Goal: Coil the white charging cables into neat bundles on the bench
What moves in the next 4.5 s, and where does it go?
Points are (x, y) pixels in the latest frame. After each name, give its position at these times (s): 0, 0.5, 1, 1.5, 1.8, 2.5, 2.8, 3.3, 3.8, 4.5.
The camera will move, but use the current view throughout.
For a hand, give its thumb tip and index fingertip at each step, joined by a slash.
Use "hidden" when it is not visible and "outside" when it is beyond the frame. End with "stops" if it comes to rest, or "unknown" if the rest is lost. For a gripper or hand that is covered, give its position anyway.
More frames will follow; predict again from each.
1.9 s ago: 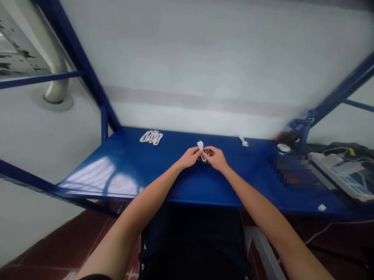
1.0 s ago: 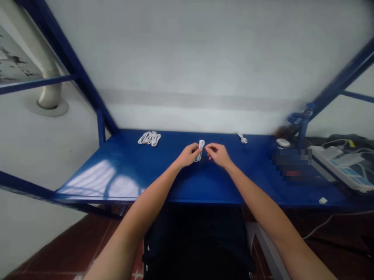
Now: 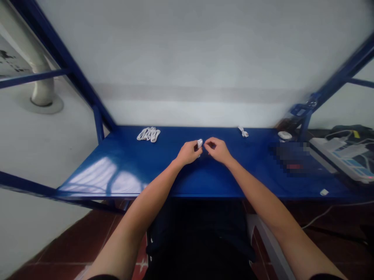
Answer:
left hand: (201, 148)/(198, 152) (202, 145)/(200, 148) (204, 146)/(202, 148) (202, 148)/(200, 151) (201, 150)/(199, 153) (203, 144)/(201, 148) (208, 147)/(205, 148) (205, 140)/(204, 146) (201, 135)/(201, 147) (201, 139)/(198, 148)

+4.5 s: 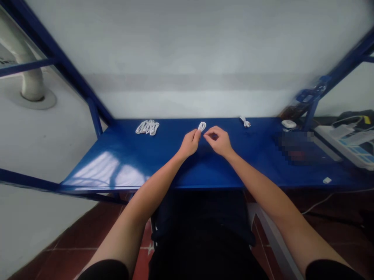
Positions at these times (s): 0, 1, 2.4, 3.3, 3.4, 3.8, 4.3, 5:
white charging cable: (200, 130) (203, 133) (178, 127) (160, 123) stops
white charging cable: (245, 121) (245, 121) (245, 121) (232, 118) (224, 119) (204, 127) (203, 132) (207, 134)
left hand: (201, 130)/(199, 140) (204, 130)/(200, 141) (180, 129)/(176, 131) (162, 126)/(161, 121) (163, 125)/(160, 119) (205, 131)/(207, 135) (204, 134)/(202, 137) (206, 137)/(206, 140)
right hand: (205, 135)/(205, 137) (207, 134)/(209, 135) (256, 134)/(255, 134) (232, 121)/(232, 121) (224, 122)/(224, 122) (205, 130)/(206, 131) (204, 139)/(204, 132) (207, 137)/(207, 137)

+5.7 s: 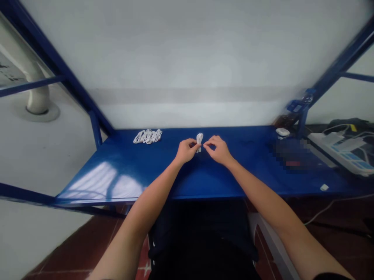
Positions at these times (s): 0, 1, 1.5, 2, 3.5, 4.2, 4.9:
white charging cable: (199, 142) (201, 147) (194, 141) (177, 143) (166, 136) (171, 139) (196, 149)
left hand: (201, 144)/(200, 146) (205, 148)/(205, 149) (193, 145)/(193, 143) (179, 145)/(179, 137) (183, 141)/(176, 135) (191, 145)/(184, 138) (188, 147)/(192, 145)
right hand: (204, 145)/(203, 147) (207, 140)/(207, 142) (246, 138)/(244, 138) (250, 139)/(250, 140) (202, 162)/(200, 153) unknown

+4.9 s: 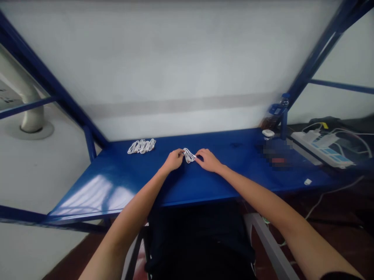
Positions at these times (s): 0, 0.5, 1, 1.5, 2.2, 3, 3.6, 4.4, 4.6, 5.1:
white charging cable: (189, 156) (189, 156) (190, 156) (193, 157) (195, 163) (196, 163) (196, 163) (195, 161) (196, 162) (193, 163)
left hand: (181, 154)/(186, 152) (188, 158)/(188, 156) (189, 157)/(189, 156) (176, 158)/(178, 155) (185, 158)/(187, 158) (191, 160)/(192, 162) (194, 162)/(190, 170) (180, 161)/(183, 161) (173, 163)/(175, 162) (147, 170)/(147, 170)
right hand: (195, 158)/(194, 156) (193, 155)/(192, 156) (193, 155)/(192, 156) (203, 156)/(203, 156) (202, 157)/(202, 158) (199, 155)/(195, 156) (199, 157)/(197, 157) (219, 158)/(216, 158) (220, 158)/(217, 158) (238, 159)/(236, 160)

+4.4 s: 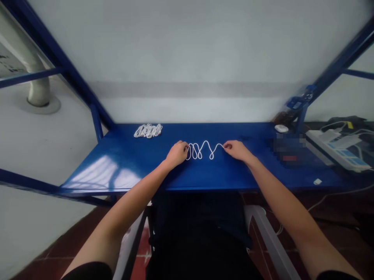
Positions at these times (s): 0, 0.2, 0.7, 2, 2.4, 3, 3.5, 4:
white charging cable: (202, 150) (202, 151) (199, 151) (198, 153) (199, 153) (200, 154) (194, 152) (193, 153)
left hand: (186, 149)/(189, 148) (178, 150)/(180, 149) (153, 154)/(153, 154) (149, 156)/(147, 156) (151, 158)/(161, 150) (168, 165)/(174, 153) (172, 169)/(175, 154) (172, 167)/(174, 155)
right hand: (226, 149)/(223, 149) (227, 149)/(224, 149) (245, 152)/(244, 153) (247, 153)/(246, 154) (244, 154)/(243, 154) (243, 152)/(242, 149) (216, 158)/(209, 147) (213, 151)/(206, 147)

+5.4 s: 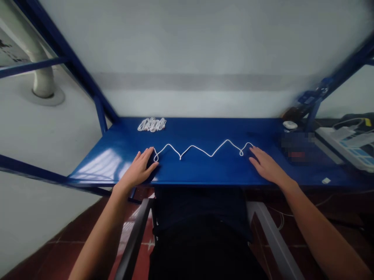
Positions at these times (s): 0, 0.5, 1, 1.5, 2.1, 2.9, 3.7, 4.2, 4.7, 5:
white charging cable: (203, 152) (202, 151) (201, 151) (201, 153) (199, 154) (205, 151) (199, 155) (204, 151) (209, 137) (211, 139)
left hand: (157, 163)/(155, 148) (149, 160)/(143, 145) (136, 153)/(134, 143) (172, 149)/(172, 140) (194, 151)/(191, 145) (201, 156)/(205, 150) (196, 156)/(201, 154) (205, 155)/(208, 150) (206, 128)/(205, 136) (208, 133)/(209, 142)
right hand: (250, 159)/(248, 148) (256, 157)/(255, 149) (258, 156)/(257, 149) (231, 145)/(229, 142) (208, 146)/(212, 147) (206, 155)/(203, 158) (198, 158)/(199, 156) (206, 153)/(205, 155) (209, 130)/(209, 139) (211, 131)/(212, 139)

